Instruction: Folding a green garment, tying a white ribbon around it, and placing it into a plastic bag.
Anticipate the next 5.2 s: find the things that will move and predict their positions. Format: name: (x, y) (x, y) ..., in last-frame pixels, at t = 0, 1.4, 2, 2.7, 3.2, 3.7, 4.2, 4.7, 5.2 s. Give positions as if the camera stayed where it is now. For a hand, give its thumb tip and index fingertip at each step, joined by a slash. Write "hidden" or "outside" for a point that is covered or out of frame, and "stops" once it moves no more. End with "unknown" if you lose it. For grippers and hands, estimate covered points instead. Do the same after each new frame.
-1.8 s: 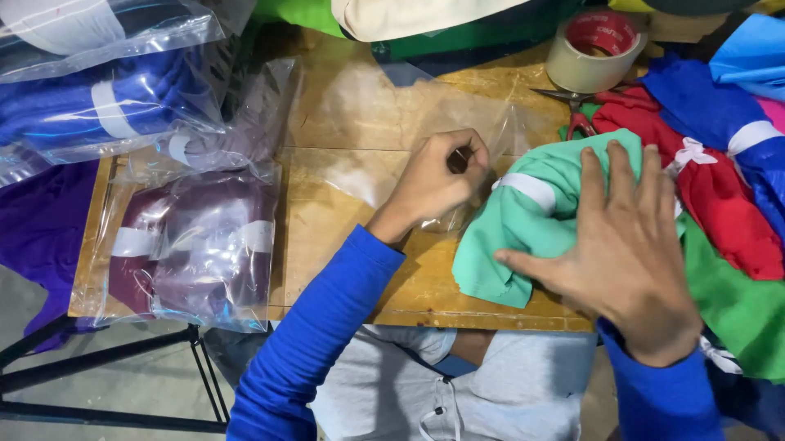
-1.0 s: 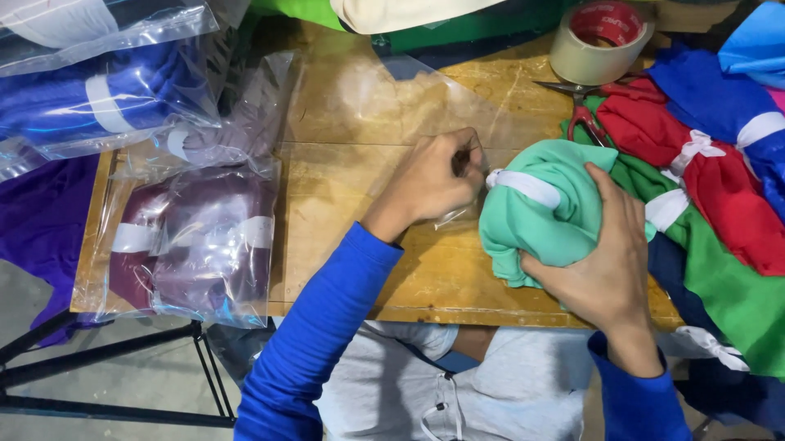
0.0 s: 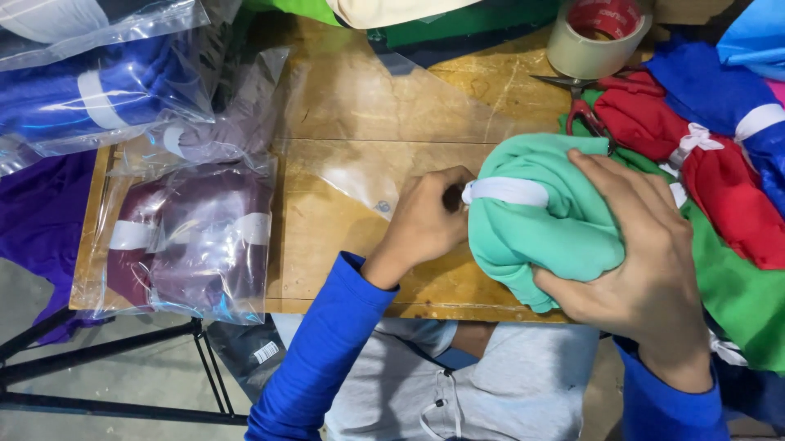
mint green garment tied with white ribbon: (542, 218) (544, 203) (539, 197) (530, 205) (542, 203) (553, 200) (553, 196) (555, 194) (550, 200)
clear plastic bag: (399, 135) (426, 126) (419, 127) (445, 131) (458, 113) (464, 125) (440, 126) (446, 139) (432, 140)
left hand: (470, 202)/(471, 204) (501, 199)/(499, 200) (505, 205)/(507, 206) (444, 225)/(397, 202) (475, 207)/(438, 166) (509, 231)/(493, 181) (503, 237)/(481, 173) (492, 223)/(462, 168) (507, 236)/(435, 170)
right hand: (543, 262)/(576, 158) (517, 244)/(555, 134) (516, 229)/(563, 162) (517, 224)/(553, 196) (541, 235)/(579, 211) (549, 246)/(598, 221) (550, 228)/(596, 207) (565, 215)/(606, 192) (544, 207)/(574, 182)

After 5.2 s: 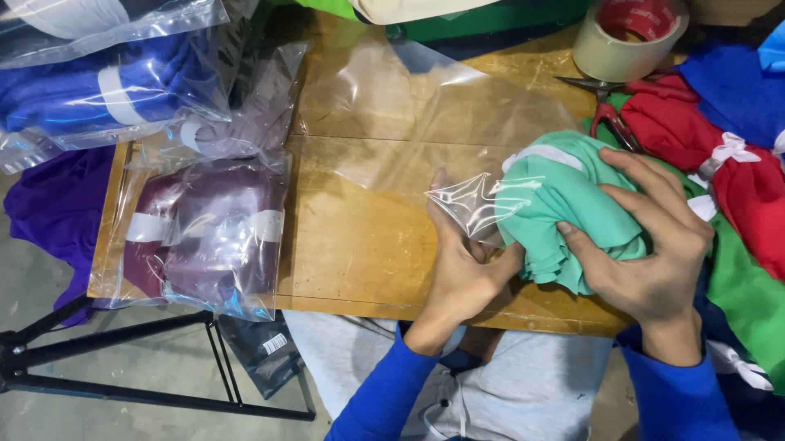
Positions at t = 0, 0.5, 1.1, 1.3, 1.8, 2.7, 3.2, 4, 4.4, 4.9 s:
mint green garment tied with white ribbon: (568, 208) (559, 229) (542, 235) (536, 229) (538, 235) (499, 228) (492, 229) (491, 207) (489, 201) (487, 184)
clear plastic bag: (448, 141) (439, 146) (447, 134) (448, 132) (457, 138) (437, 111) (440, 105) (450, 103) (452, 103) (429, 106)
left hand: (521, 243)/(449, 171) (526, 250)/(458, 170) (530, 251)/(458, 175) (528, 246)/(491, 183) (504, 238)/(528, 214) (450, 206)/(466, 197) (459, 220)/(463, 202) (430, 220)/(421, 190) (433, 206)/(435, 179) (449, 210)/(445, 212)
right hand: (561, 215)/(595, 190) (549, 241)/(569, 181) (532, 235)/(552, 169) (526, 216)/(556, 171) (512, 225)/(554, 191) (513, 262)/(545, 156) (505, 242)/(531, 170) (491, 219)/(563, 187) (452, 251)/(508, 212) (486, 234)/(500, 202)

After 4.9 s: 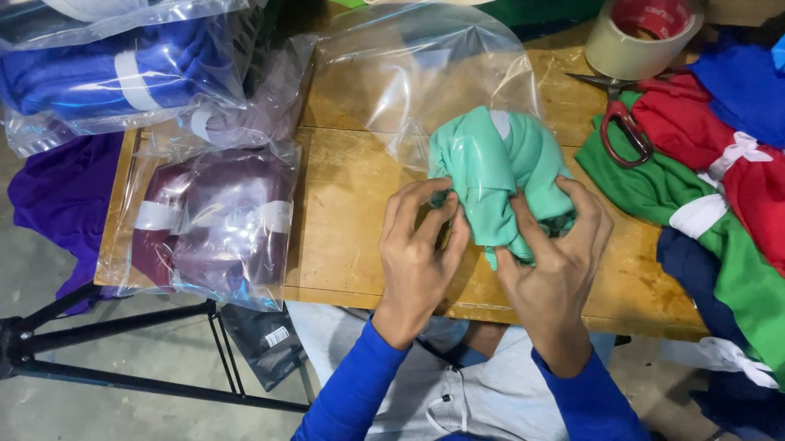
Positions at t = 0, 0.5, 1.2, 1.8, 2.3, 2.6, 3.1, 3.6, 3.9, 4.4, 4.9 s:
mint green garment tied with white ribbon: (498, 178) (484, 175) (484, 167) (490, 172) (499, 170) (511, 171) (512, 170) (515, 176) (517, 177) (516, 172) (509, 161)
clear plastic bag: (442, 98) (432, 97) (450, 93) (447, 96) (446, 95) (442, 89) (445, 94) (456, 111) (467, 125) (469, 123) (478, 124)
left hand: (460, 203)/(456, 205) (548, 194)/(551, 131) (563, 207)/(581, 146) (429, 188)/(394, 136) (466, 217)/(430, 152) (434, 184)/(458, 159) (468, 174)/(458, 132) (517, 208)/(530, 192) (538, 231)/(554, 213) (501, 211)/(527, 199) (518, 239)/(521, 223)
right hand: (495, 228)/(510, 195) (504, 227)/(524, 202) (490, 233)/(533, 190) (488, 231)/(505, 185) (491, 225)/(536, 170) (513, 223)/(550, 175) (541, 230)/(562, 191) (532, 228)/(605, 193) (544, 238)/(565, 209) (531, 225)/(550, 202) (528, 213)/(551, 170)

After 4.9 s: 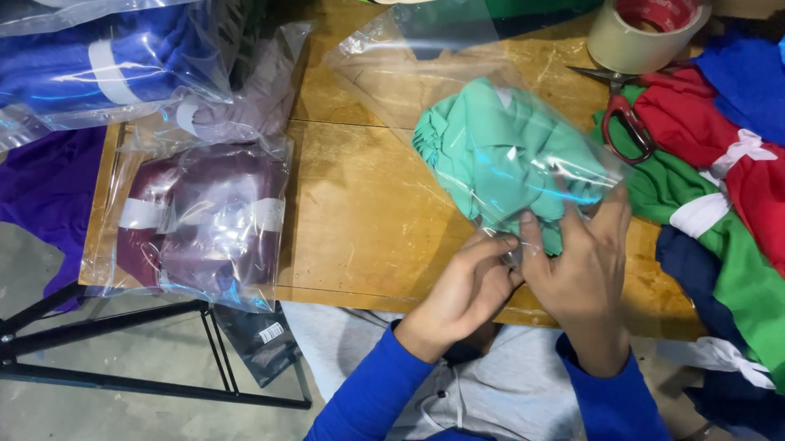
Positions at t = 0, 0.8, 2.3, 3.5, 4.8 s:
mint green garment tied with white ribbon: (510, 162) (485, 165) (501, 171) (505, 156) (503, 163)
clear plastic bag: (478, 123) (462, 129) (473, 134) (481, 151) (463, 170)
left hand: (517, 242)/(521, 226) (417, 119)/(441, 100) (481, 94)/(498, 77) (460, 114)/(426, 88) (552, 82)/(497, 105)
right hand: (529, 215)/(553, 172) (568, 240)/(556, 226) (518, 91)/(497, 78) (575, 28)/(549, 21) (612, 35)/(582, 106)

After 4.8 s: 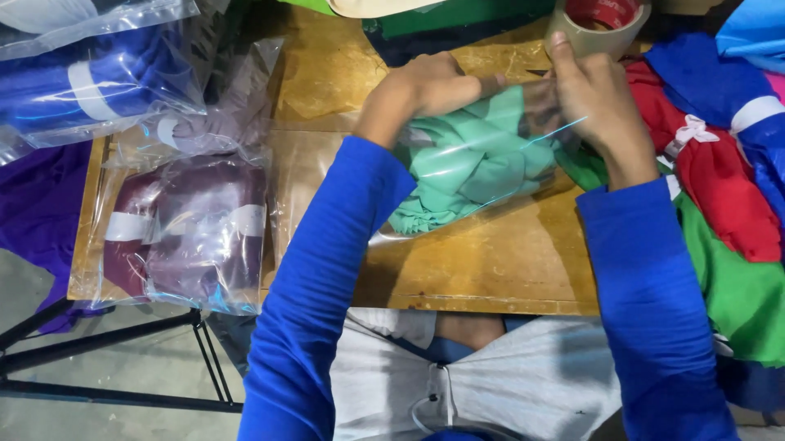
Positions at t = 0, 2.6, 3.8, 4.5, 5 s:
mint green garment tied with white ribbon: (472, 157) (502, 63) (462, 85) (461, 94) (459, 94)
clear plastic bag: (435, 165) (493, 78) (463, 95) (462, 104) (459, 105)
left hand: (505, 77)/(462, 103) (427, 58)/(422, 18) (429, 63)/(406, 21) (434, 84)/(423, 48) (434, 87)/(431, 65)

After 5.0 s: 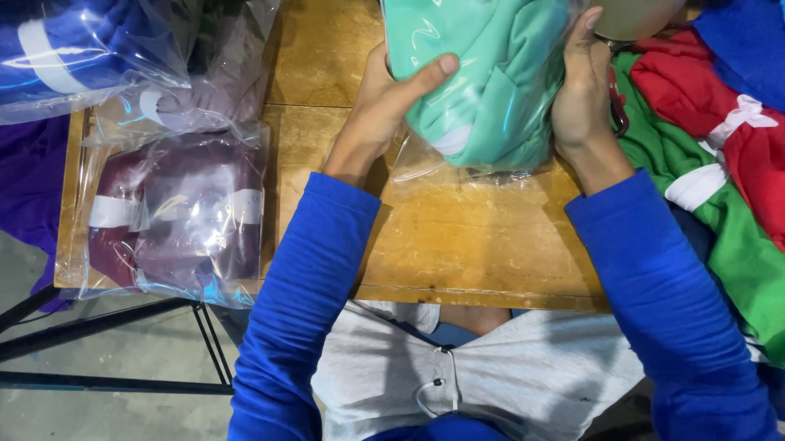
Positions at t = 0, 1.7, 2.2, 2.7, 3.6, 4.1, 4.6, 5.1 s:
mint green garment tied with white ribbon: (481, 71) hidden (495, 74) (481, 100) (468, 93) (471, 104) (475, 101) (430, 96)
clear plastic bag: (481, 83) hidden (536, 65) (508, 96) (488, 88) (592, 52) (659, 28) (597, 32)
left hand: (454, 62)/(448, 35) (376, 21)/outside (462, 77)/outside (466, 69)/(438, 41) (437, 46)/outside (440, 59)/outside (451, 125)/(438, 16) (384, 68)/(343, 52)

